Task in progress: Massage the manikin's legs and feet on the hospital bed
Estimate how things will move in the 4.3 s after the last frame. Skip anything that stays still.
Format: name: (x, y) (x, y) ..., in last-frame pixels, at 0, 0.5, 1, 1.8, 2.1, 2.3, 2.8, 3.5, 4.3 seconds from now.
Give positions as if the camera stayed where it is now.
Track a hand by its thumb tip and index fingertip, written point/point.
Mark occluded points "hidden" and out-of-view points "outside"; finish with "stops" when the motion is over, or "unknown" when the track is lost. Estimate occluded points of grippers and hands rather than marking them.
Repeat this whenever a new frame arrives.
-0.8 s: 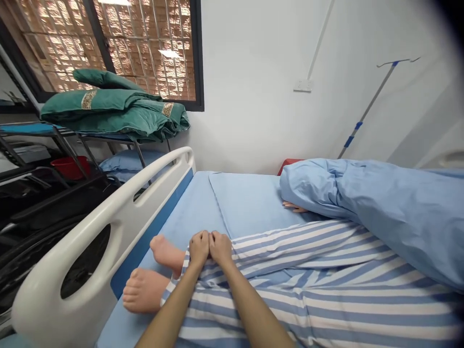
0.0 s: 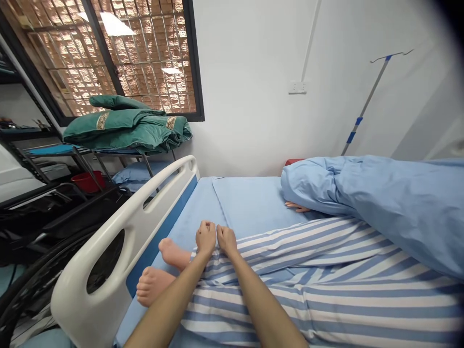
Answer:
left hand: (210, 225)/(211, 226) (217, 235)/(216, 238) (220, 238)/(219, 240) (224, 238)/(221, 239) (225, 238)/(222, 241) (225, 237)/(222, 241) (221, 220)/(223, 230) (224, 228)/(228, 238) (237, 227)/(238, 234)
right hand: (219, 225)/(217, 235) (222, 224)/(219, 235) (223, 231)/(223, 239) (226, 228)/(225, 239) (225, 217)/(225, 230) (227, 225)/(227, 236) (231, 226)/(228, 237) (236, 223)/(234, 235) (239, 223)/(236, 233)

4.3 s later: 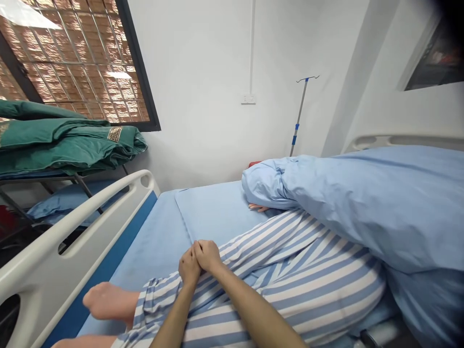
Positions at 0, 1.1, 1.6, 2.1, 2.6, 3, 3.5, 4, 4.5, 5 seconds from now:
left hand: (196, 246)/(200, 252) (209, 239)/(211, 246) (207, 240)/(212, 247) (219, 228)/(221, 238) (221, 234)/(223, 242) (225, 226)/(227, 236) (233, 231)/(232, 234) (233, 228)/(234, 234) (239, 220)/(243, 226) (241, 224)/(244, 232)
right hand: (196, 241)/(195, 252) (211, 236)/(206, 248) (214, 235)/(214, 242) (223, 228)/(219, 239) (228, 220)/(226, 231) (230, 223)/(227, 234) (234, 217)/(233, 229) (237, 222)/(236, 231) (246, 214)/(245, 225) (247, 212)/(248, 222)

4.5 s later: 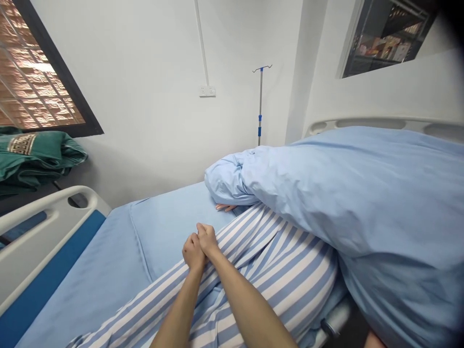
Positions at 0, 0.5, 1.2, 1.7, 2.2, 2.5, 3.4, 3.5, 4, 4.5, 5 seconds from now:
left hand: (192, 232)/(198, 238) (195, 236)/(200, 245) (206, 230)/(210, 237) (205, 230)/(211, 238) (214, 213)/(218, 221) (217, 222)/(222, 228) (227, 211)/(233, 216) (227, 215)/(233, 221) (228, 217)/(233, 222) (148, 278)/(145, 301) outside
right hand: (200, 224)/(200, 236) (200, 222)/(202, 233) (209, 219)/(209, 230) (211, 221)/(212, 230) (220, 212)/(218, 223) (220, 213)/(221, 223) (231, 208)/(229, 217) (230, 208)/(227, 216) (237, 202)/(238, 212) (234, 209)/(236, 214) (200, 231)/(205, 239)

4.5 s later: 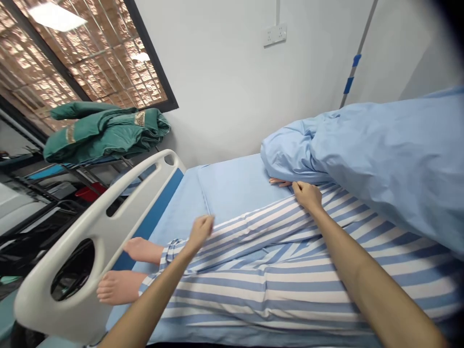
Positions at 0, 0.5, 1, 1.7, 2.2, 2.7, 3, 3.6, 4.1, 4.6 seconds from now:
left hand: (214, 220)/(212, 234) (177, 263)/(181, 272) (169, 250)/(172, 261) (183, 234)/(188, 241) (192, 214)/(195, 221) (199, 221)/(204, 229) (200, 223)/(203, 230) (205, 213)/(211, 219) (209, 218)/(216, 222) (216, 207)/(223, 216)
right hand: (294, 184)/(294, 189) (254, 196)/(258, 205) (185, 233)/(189, 239) (183, 219)/(187, 229) (199, 217)/(202, 227) (199, 214)/(202, 225) (205, 212)/(209, 222) (211, 212)/(212, 224) (210, 209)/(211, 220) (221, 213)/(217, 220)

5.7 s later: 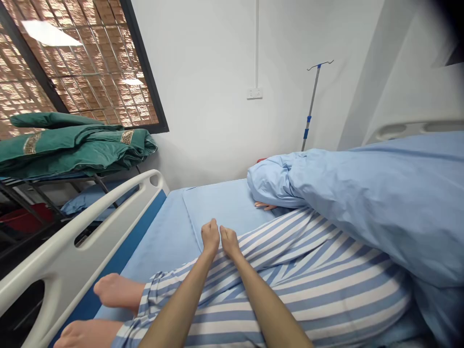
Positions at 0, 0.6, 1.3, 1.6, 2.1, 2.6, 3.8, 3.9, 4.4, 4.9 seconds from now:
left hand: (213, 221)/(219, 232) (220, 230)/(223, 239) (224, 218)/(230, 226) (235, 224)/(237, 230) (237, 225)/(239, 233) unknown
right hand: (222, 227)/(219, 239) (228, 217)/(226, 229) (238, 218)/(235, 230) (243, 216)/(239, 227) (244, 211)/(244, 223) (252, 210)/(251, 222) (259, 209)/(258, 220) (260, 209)/(258, 220) (265, 207)/(264, 217) (268, 205)/(265, 215)

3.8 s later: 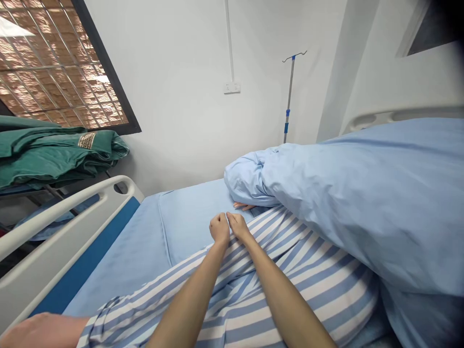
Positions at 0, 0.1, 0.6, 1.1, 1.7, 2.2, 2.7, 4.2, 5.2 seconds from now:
left hand: (221, 215)/(226, 222) (225, 221)/(229, 228) (227, 224)/(231, 231) (233, 215)/(236, 223) (237, 220)/(241, 228) (243, 209)/(245, 217) (244, 215)/(249, 221) (127, 291)/(131, 288) (129, 282)/(137, 279)
right hand: (229, 213)/(229, 225) (229, 213)/(229, 225) (235, 211)/(236, 222) (239, 209)/(237, 218) (241, 205)/(240, 214) (246, 205)/(244, 214) (245, 202)/(242, 208) (117, 281)/(120, 297) (119, 267)/(127, 281)

